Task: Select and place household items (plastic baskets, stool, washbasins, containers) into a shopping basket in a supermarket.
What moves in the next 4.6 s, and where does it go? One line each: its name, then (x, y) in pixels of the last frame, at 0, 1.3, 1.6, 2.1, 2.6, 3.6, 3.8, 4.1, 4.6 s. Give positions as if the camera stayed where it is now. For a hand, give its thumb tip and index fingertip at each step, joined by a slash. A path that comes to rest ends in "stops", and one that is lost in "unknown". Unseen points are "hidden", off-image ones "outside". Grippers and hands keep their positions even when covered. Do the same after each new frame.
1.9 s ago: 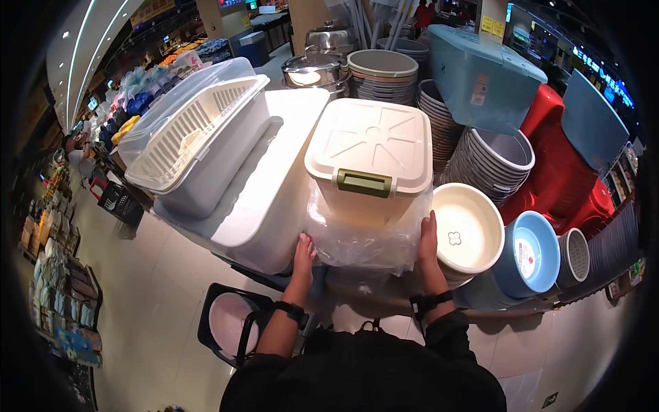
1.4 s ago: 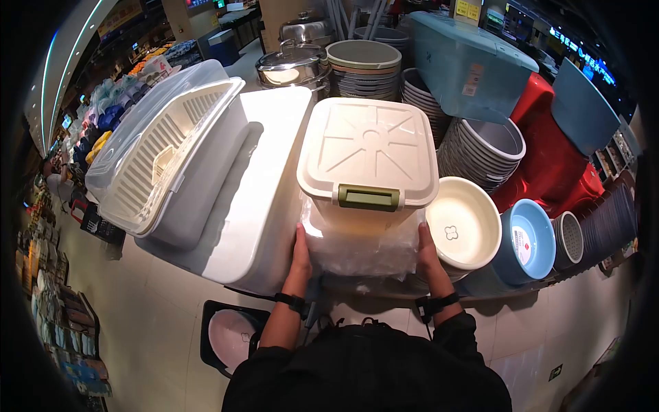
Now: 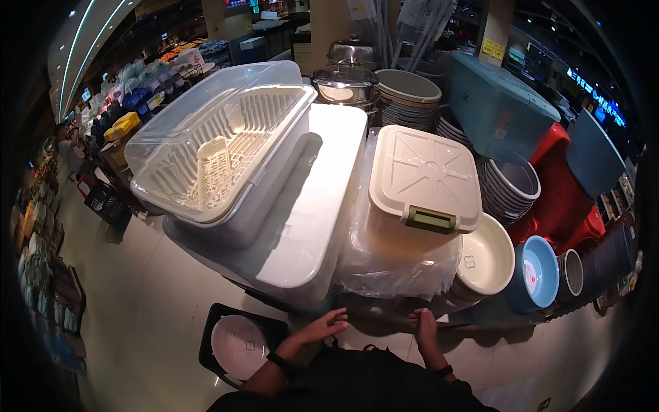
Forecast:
black wheeled shopping basket with basins: (242, 346) (238, 348) (227, 343) (216, 325) (208, 314) (201, 294) (201, 290) (201, 282) (202, 264)
left hand: (345, 322)/(344, 308) (265, 377)/(260, 374) (245, 373)/(242, 371) (214, 367)/(210, 365) (199, 355)/(197, 352) (184, 330)/(183, 326) (182, 325)/(181, 321) (178, 315)/(178, 312) (178, 293)/(178, 291)
right hand: (425, 307)/(415, 309) (275, 364)/(253, 351) (253, 358)/(241, 348) (230, 353)/(226, 347) (217, 343)/(213, 338) (204, 326)/(201, 319) (201, 321)/(198, 314) (198, 314)/(194, 306) (196, 292)/(194, 284)

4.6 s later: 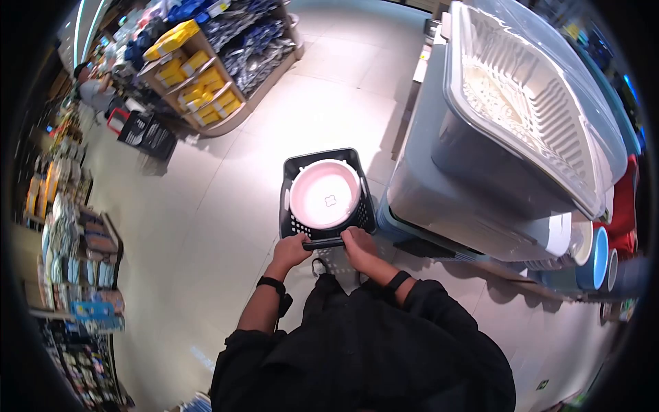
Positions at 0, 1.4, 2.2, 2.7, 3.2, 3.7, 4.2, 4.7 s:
black wheeled shopping basket with basins: (326, 198) (329, 140) (333, 142) (333, 142) (333, 142) (333, 142) (328, 134) (328, 127)
left hand: (310, 247)/(307, 242) (309, 171)/(306, 166) (380, 132)/(387, 121) (410, 107)/(419, 96) (404, 110)/(414, 99) (343, 134)/(332, 119) (303, 161)/(302, 145) (303, 152)/(303, 146)
right hand: (346, 244)/(344, 235) (338, 168)/(340, 159) (497, 270)/(493, 265) (576, 230)/(572, 214) unknown

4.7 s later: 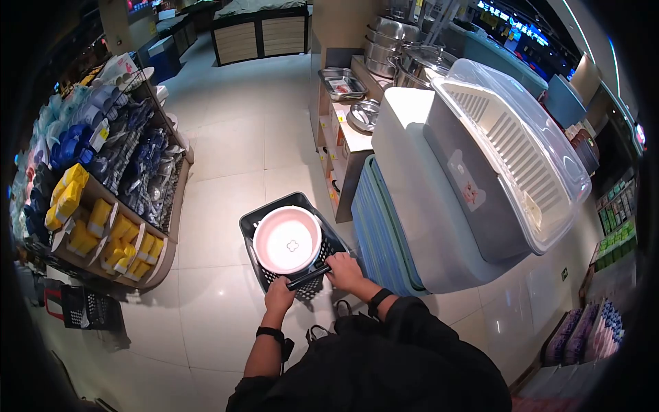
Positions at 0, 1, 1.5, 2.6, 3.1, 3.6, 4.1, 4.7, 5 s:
black wheeled shopping basket with basins: (291, 244) (276, 189) (275, 167) (280, 130) (280, 118) (279, 112) (279, 106) stops
left hand: (294, 288)/(288, 282) (261, 216)/(259, 213) (258, 185)/(257, 182) (260, 135)/(259, 132) (266, 121)/(265, 120) (266, 110)/(265, 108) (279, 97)/(277, 94) (307, 80)/(310, 78) (337, 86)/(344, 88)
right hand: (327, 272)/(328, 262) (293, 208)/(294, 200) (288, 179)/(288, 170) (285, 129)/(286, 121) (289, 112)/(290, 105) (287, 104)/(287, 96) (289, 97)/(290, 91) (319, 87)/(321, 92) (360, 116)/(363, 122)

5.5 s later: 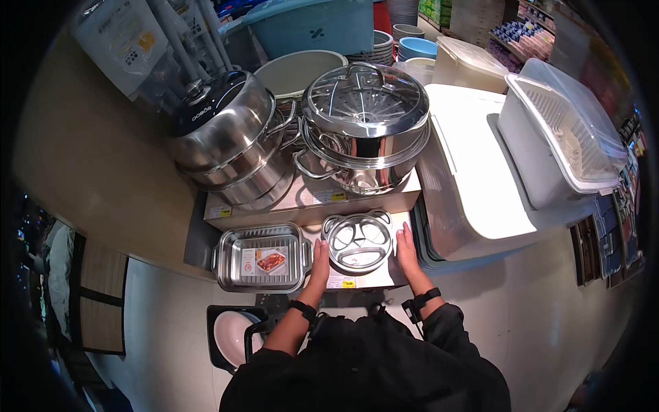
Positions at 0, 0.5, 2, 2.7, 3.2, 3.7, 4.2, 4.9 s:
black wheeled shopping basket with basins: (238, 336) (238, 336) (238, 336) (224, 345) (204, 338) (193, 335) stops
left hand: (322, 238)/(326, 235) (323, 224)/(326, 222) (250, 350)/(227, 346) (245, 358)/(244, 360) (220, 353)/(218, 355) (204, 331)/(202, 324) (223, 278)/(235, 276) (221, 269)/(228, 266)
right hand: (398, 231)/(403, 223) (389, 217)/(391, 214) (262, 337)/(246, 319) (242, 345)/(224, 339) (219, 339)/(204, 334) (238, 311)/(240, 300) (318, 265)/(329, 258) (311, 245)/(322, 241)

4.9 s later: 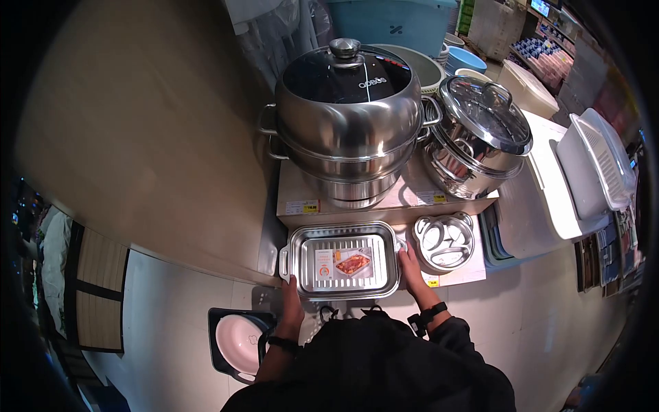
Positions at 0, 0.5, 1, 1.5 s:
right hand: (400, 246)/(402, 241) (401, 247)/(404, 240) (405, 252)/(410, 240) (403, 265)/(409, 255)

